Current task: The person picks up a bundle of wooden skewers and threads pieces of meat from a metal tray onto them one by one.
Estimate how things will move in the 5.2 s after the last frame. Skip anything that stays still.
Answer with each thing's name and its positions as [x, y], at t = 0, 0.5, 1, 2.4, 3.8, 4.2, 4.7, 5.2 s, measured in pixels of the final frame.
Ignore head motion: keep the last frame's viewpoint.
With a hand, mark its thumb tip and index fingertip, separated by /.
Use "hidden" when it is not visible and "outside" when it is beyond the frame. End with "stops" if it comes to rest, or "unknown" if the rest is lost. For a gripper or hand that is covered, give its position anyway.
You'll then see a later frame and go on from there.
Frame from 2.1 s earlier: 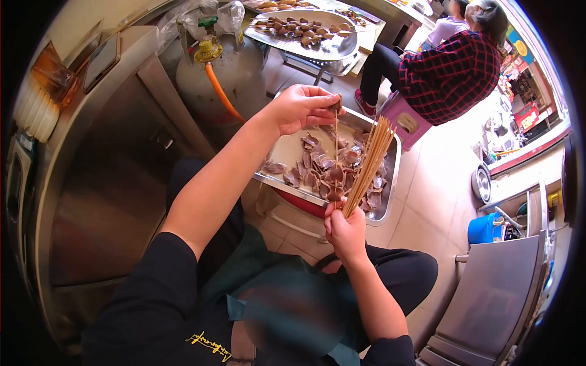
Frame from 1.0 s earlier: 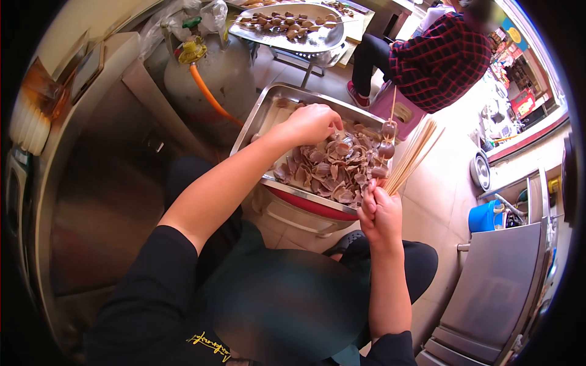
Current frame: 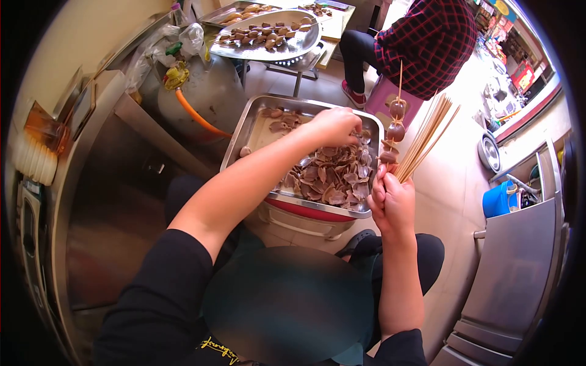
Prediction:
bundle of wooden skewers: [424, 139] [421, 138] [426, 135] [336, 164] [342, 164] stops
wooden skewer threaded with meat: [396, 124] [393, 124] [399, 121] [302, 161] stops
brown meat piece: [397, 109] [396, 108] [401, 105] [302, 151] [309, 148] stops
brown meat piece: hidden hidden hidden [292, 95] [306, 105] [297, 102] stops
left hand: [351, 135]/[354, 129] [320, 125]/[321, 121] [345, 136]/[346, 129] [293, 102]/[296, 92] [305, 107]/[311, 99] [294, 91]/[299, 93] stops
right hand: [383, 171]/[381, 171] [382, 172]/[379, 172] [387, 167]/[384, 167] [307, 213]/[305, 213] [312, 210]/[311, 210] stops

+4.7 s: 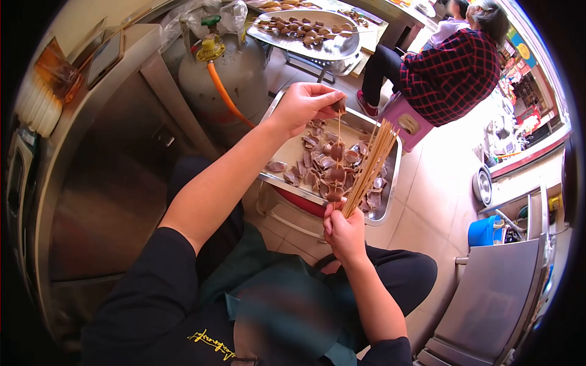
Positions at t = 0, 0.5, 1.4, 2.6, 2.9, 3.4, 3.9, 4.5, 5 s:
bundle of wooden skewers: [369, 169] [370, 168] [394, 166] [406, 166] [406, 165] [409, 166] [414, 166] [435, 173] [442, 175]
wooden skewer threaded with meat: [338, 162] [339, 163] [369, 154] [384, 152] [384, 149] [388, 150] [392, 151] [422, 150] [429, 152]
brown meat piece: [338, 150] [339, 151] [369, 144] [385, 142] [385, 139] [389, 139] [393, 141] [424, 140] [432, 142]
brown meat piece: [339, 105] [343, 106] [372, 121] [388, 121] [387, 119] [392, 120] [397, 121] [429, 123] [437, 126]
left hand: [338, 94]/[342, 97] [342, 96]/[345, 100] [322, 126]/[324, 124] [265, 152]/[272, 140] [293, 148]/[303, 136] [307, 164]/[311, 156] [326, 184]/[337, 180] [328, 183]/[341, 178] [342, 178]/[348, 166]
right hand: [332, 211]/[328, 211] [333, 210]/[329, 211] [358, 203]/[357, 202] [371, 199]/[369, 198] [370, 199]/[369, 197] [373, 199]/[372, 197] [377, 197]/[376, 196] [404, 190]/[401, 191] [411, 190]/[408, 190]

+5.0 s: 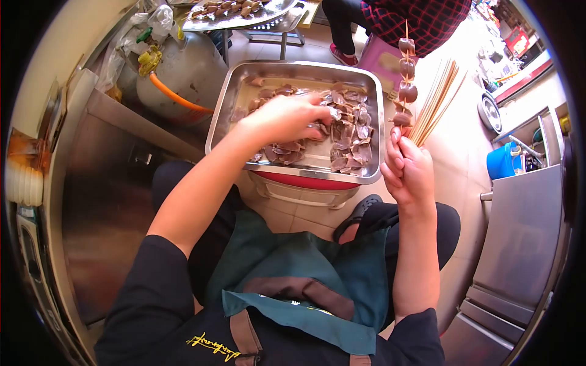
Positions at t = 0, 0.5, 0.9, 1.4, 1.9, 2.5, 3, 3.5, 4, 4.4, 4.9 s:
bundle of wooden skewers: [433, 104] [435, 102] [384, 105] [338, 119] [337, 118] [336, 121] [338, 121] [342, 115] stops
wooden skewer threaded with meat: [407, 80] [407, 80] [349, 97] [296, 121] [295, 122] [296, 123] [298, 121] stops
brown meat piece: [407, 67] [407, 67] [346, 84] [296, 111] [296, 113] [296, 114] [298, 111] stops
brown meat piece: [407, 46] [407, 45] [341, 59] [287, 87] [286, 87] [287, 89] [288, 87] stops
brown meat piece: hidden hidden [304, 86] [275, 51] [276, 51] [278, 54] [280, 54] [275, 54] [274, 58] [279, 59] [283, 61]
left hand: [316, 139]/[319, 124] [338, 150]/[349, 139] [304, 86]/[304, 80] [267, 51]/[270, 49] [267, 49]/[269, 50] [273, 52]/[274, 51] [271, 51]/[273, 52] [264, 50]/[271, 51] [263, 53]/[270, 55] [267, 54]/[274, 56] [272, 57]/[277, 59]
right hand: [400, 132]/[394, 133] [396, 138]/[395, 135] [352, 159]/[349, 158] [313, 180]/[310, 183] [312, 182]/[308, 183] [314, 182]/[310, 183] [314, 179]/[311, 181] stops

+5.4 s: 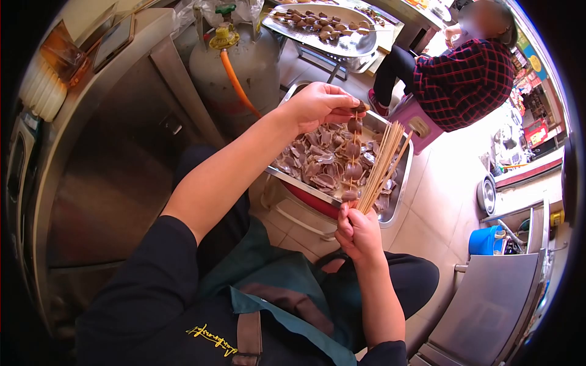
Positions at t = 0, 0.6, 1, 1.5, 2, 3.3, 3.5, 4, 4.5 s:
bundle of wooden skewers: [382, 168] [403, 167] [436, 166] [444, 174] [443, 176] [309, 117] [312, 123] [385, 161] [447, 139]
wooden skewer threaded with meat: [353, 159] [372, 150] [415, 141] [427, 151] [427, 152] [287, 130] [290, 139] [291, 133] [292, 126]
brown meat piece: [353, 149] [371, 139] [414, 129] [424, 138] [424, 138] [291, 129] [294, 136] hidden hidden
brown meat piece: [354, 126] [370, 118] [410, 104] [418, 110] [418, 108] hidden hidden hidden hidden
brown meat piece: [361, 108] [373, 97] [416, 88] [425, 94] [424, 93] hidden hidden hidden hidden
left hand: [354, 101]/[356, 104] [336, 104]/[331, 101] [314, 170]/[315, 141] [329, 122]/[316, 110] [291, 146]/[289, 136] [299, 105]/[303, 101] [296, 119]/[301, 112] [316, 124]/[326, 118] [370, 139]/[380, 133]
right hand: [346, 208]/[345, 210] [362, 209]/[359, 210] [391, 202]/[391, 201] [400, 209]/[399, 208] [400, 210]/[399, 210] [283, 159]/[274, 149] [287, 174]/[279, 160] [368, 211]/[356, 206] [418, 180]/[414, 177]

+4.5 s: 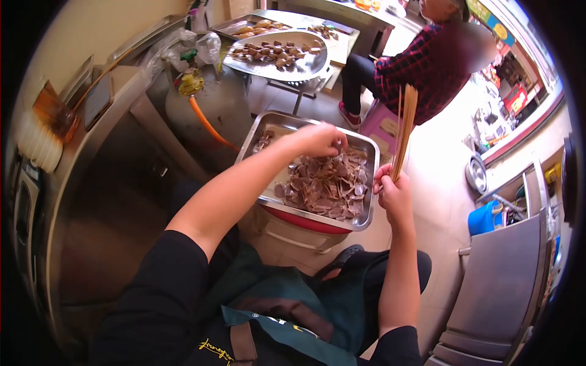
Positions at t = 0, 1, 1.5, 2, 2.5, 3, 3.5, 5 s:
bundle of wooden skewers: [403, 135] [415, 137] [428, 141] [439, 138] [453, 154] [444, 160] [487, 221] [68, 84]
single bare wooden skewer: [398, 128] [394, 140] [397, 129] [411, 123] [427, 146] [412, 143] hidden [64, 157]
left hand: [333, 151]/[342, 144] [346, 170]/[350, 162] [342, 161]/[350, 156] [359, 174]/[363, 171] [344, 191]/[347, 183] [331, 177]/[332, 169] [331, 174]/[332, 167] [311, 172]/[316, 161]
right hand: [383, 179]/[378, 177] [402, 185]/[398, 170] [410, 184]/[408, 175] [410, 187]/[414, 174] [415, 186]/[418, 184] [399, 179]/[401, 195] [447, 222]/[445, 224] [88, 115]/[87, 123]

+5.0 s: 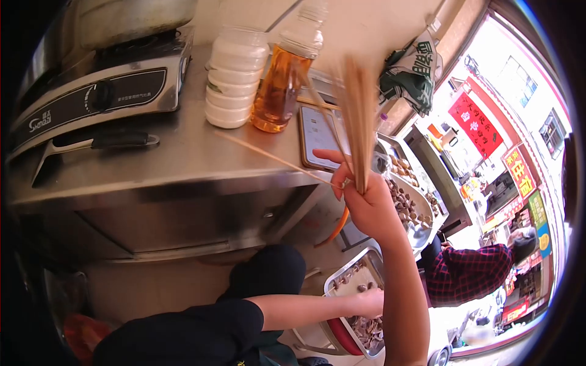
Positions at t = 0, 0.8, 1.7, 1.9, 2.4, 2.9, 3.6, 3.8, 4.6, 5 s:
bundle of wooden skewers: [358, 126] [325, 126] [462, 215] [459, 210] [400, 121] [394, 133] [453, 329] [444, 339] [453, 341] [454, 342]
single bare wooden skewer: [273, 158] [258, 176] [407, 201] [419, 189] [295, 115] [298, 126] [457, 307] [438, 330] [452, 326] [451, 329]
left hand: [380, 311]/[386, 307] [382, 310]/[386, 306] [376, 314]/[379, 310] [376, 316]/[381, 311] [389, 317]/[403, 308] [388, 317]/[399, 305] [381, 299]/[385, 299] [380, 300]/[381, 298] [391, 317]/[392, 318] [392, 321]/[393, 319]
right hand: [351, 183]/[349, 192] [342, 185]/[338, 186] [405, 244]/[403, 255] [405, 240]/[405, 251] [348, 186]/[347, 195] [345, 192]/[343, 197] [421, 331]/[421, 334] [419, 337]/[420, 339] [425, 342]/[427, 343] [426, 342]/[428, 344]

